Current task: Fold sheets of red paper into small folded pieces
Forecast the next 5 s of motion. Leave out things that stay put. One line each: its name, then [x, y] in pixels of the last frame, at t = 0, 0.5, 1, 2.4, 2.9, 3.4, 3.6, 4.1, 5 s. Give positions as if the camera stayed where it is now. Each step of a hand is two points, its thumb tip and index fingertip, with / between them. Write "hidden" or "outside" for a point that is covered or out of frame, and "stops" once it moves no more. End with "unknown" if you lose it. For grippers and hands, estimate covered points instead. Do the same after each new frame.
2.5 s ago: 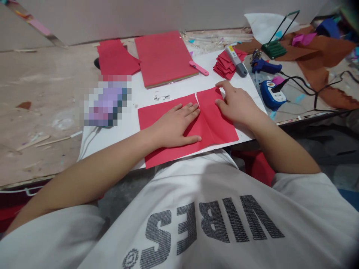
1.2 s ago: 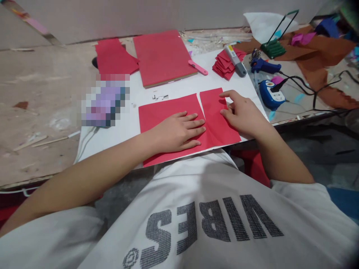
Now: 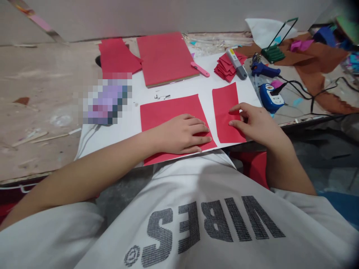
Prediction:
large red paper sheet: [174, 127] [176, 124] [181, 121] [175, 59] [178, 64] [184, 102] [183, 113] [174, 78] [210, 91]
narrow red paper strip: [228, 114] [179, 60] hidden [100, 54] stops
left hand: [201, 148]/[209, 142] [200, 155]/[212, 140] [197, 147]/[203, 150] [161, 73]/[156, 70] [147, 67]/[138, 65] [168, 90]/[169, 86] [184, 117]/[185, 111] [178, 78]/[172, 90] [162, 80]/[160, 76]
right hand: [229, 122]/[228, 116] [184, 73]/[180, 64] unknown

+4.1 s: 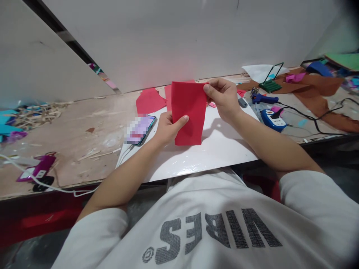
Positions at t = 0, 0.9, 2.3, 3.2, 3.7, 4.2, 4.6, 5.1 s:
large red paper sheet: [188, 112] [213, 120] [207, 119] [202, 118] [201, 117] [201, 117] [202, 118] [203, 111]
left hand: [191, 113]/[187, 120] [181, 117]/[179, 111] [184, 114]/[175, 117] [182, 110]/[173, 114] [180, 106]/[172, 112] [177, 102]/[170, 110] [158, 86]/[157, 101] [171, 98]/[176, 106]
right hand: [199, 81]/[204, 90] [192, 116]/[196, 114] [185, 116]/[192, 117] [180, 114]/[187, 115] [180, 119]/[186, 117] [181, 115]/[184, 114] [185, 119]/[188, 115] [186, 103]/[189, 105]

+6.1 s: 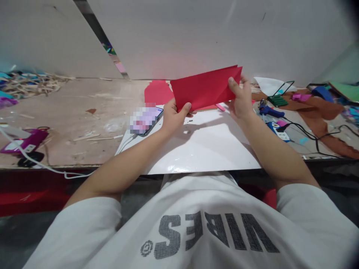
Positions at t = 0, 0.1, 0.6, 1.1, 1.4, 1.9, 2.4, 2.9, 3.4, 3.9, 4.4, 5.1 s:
large red paper sheet: [205, 90] [202, 91] [197, 129] [198, 129] [200, 130] [199, 131] [198, 133] [201, 136] [208, 138] [208, 137] stops
left hand: [192, 101]/[187, 101] [194, 104]/[188, 101] [203, 113]/[198, 111] [198, 107]/[196, 110] [200, 109]/[196, 112] [201, 107]/[196, 110] [197, 101]/[190, 108] [196, 102]/[191, 100] [191, 111]/[195, 103] [190, 115]/[195, 102] [190, 105]/[190, 106] [200, 107]/[193, 113]
right hand: [228, 78]/[233, 71] [227, 78]/[230, 78] [201, 108]/[208, 103] [203, 102]/[202, 107] [204, 102]/[204, 107] [201, 104]/[202, 108] [198, 108]/[201, 109] [201, 107]/[200, 107] [204, 109]/[196, 111] [202, 110]/[196, 109] [202, 111]/[197, 111] [200, 108]/[202, 109]

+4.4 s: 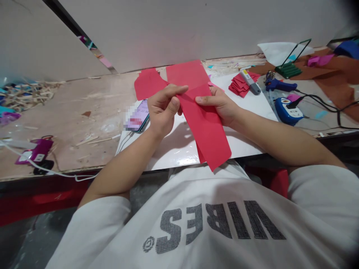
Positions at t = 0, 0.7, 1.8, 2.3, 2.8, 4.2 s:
large red paper sheet: [205, 126] [205, 124] [202, 121] [202, 113] [200, 112] [197, 109]
left hand: [178, 92]/[181, 93] [191, 92]/[187, 101] [189, 85]/[180, 102] unknown
right hand: [191, 97]/[188, 97] [190, 93]/[194, 94] [198, 72]/[204, 92] [201, 66]/[210, 86] [197, 71]/[203, 89] [193, 78]/[198, 90]

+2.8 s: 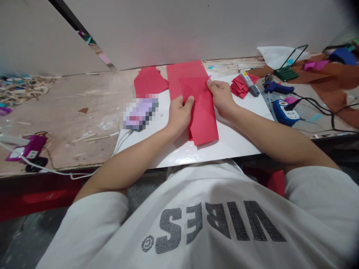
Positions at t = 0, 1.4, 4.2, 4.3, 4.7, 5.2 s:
large red paper sheet: [200, 111] [198, 109] [189, 76] [190, 76] [184, 74] [176, 69]
left hand: [196, 91]/[189, 104] [192, 89]/[187, 104] [184, 81]/[183, 86] [183, 82]/[183, 86] [177, 85]/[178, 84] [169, 81]/[172, 82]
right hand: [199, 71]/[204, 89] [195, 78]/[199, 90] [199, 76]/[208, 94] [199, 76]/[209, 95] [199, 79]/[207, 97] [194, 80]/[205, 99]

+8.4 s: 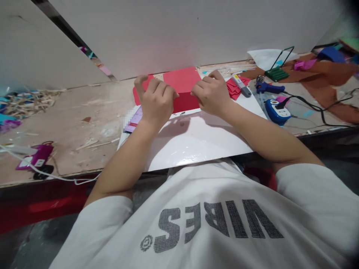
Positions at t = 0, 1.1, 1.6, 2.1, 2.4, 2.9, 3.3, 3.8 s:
large red paper sheet: [185, 102] [196, 103] [183, 94] [188, 87] [187, 89] [188, 92] [188, 97] [188, 100]
left hand: [177, 91]/[170, 98] [183, 105]/[178, 103] [162, 83]/[150, 75] [159, 80]/[131, 70] [171, 88]/[165, 90] [185, 100]/[178, 91] [162, 84]/[164, 90] [181, 96]/[178, 96]
right hand: [192, 87]/[192, 99] [206, 73]/[214, 80] [194, 100]/[198, 98] [206, 77]/[207, 78] [204, 77]/[212, 79] [194, 86]/[202, 86] [192, 83]/[199, 86] [196, 79]/[201, 71]

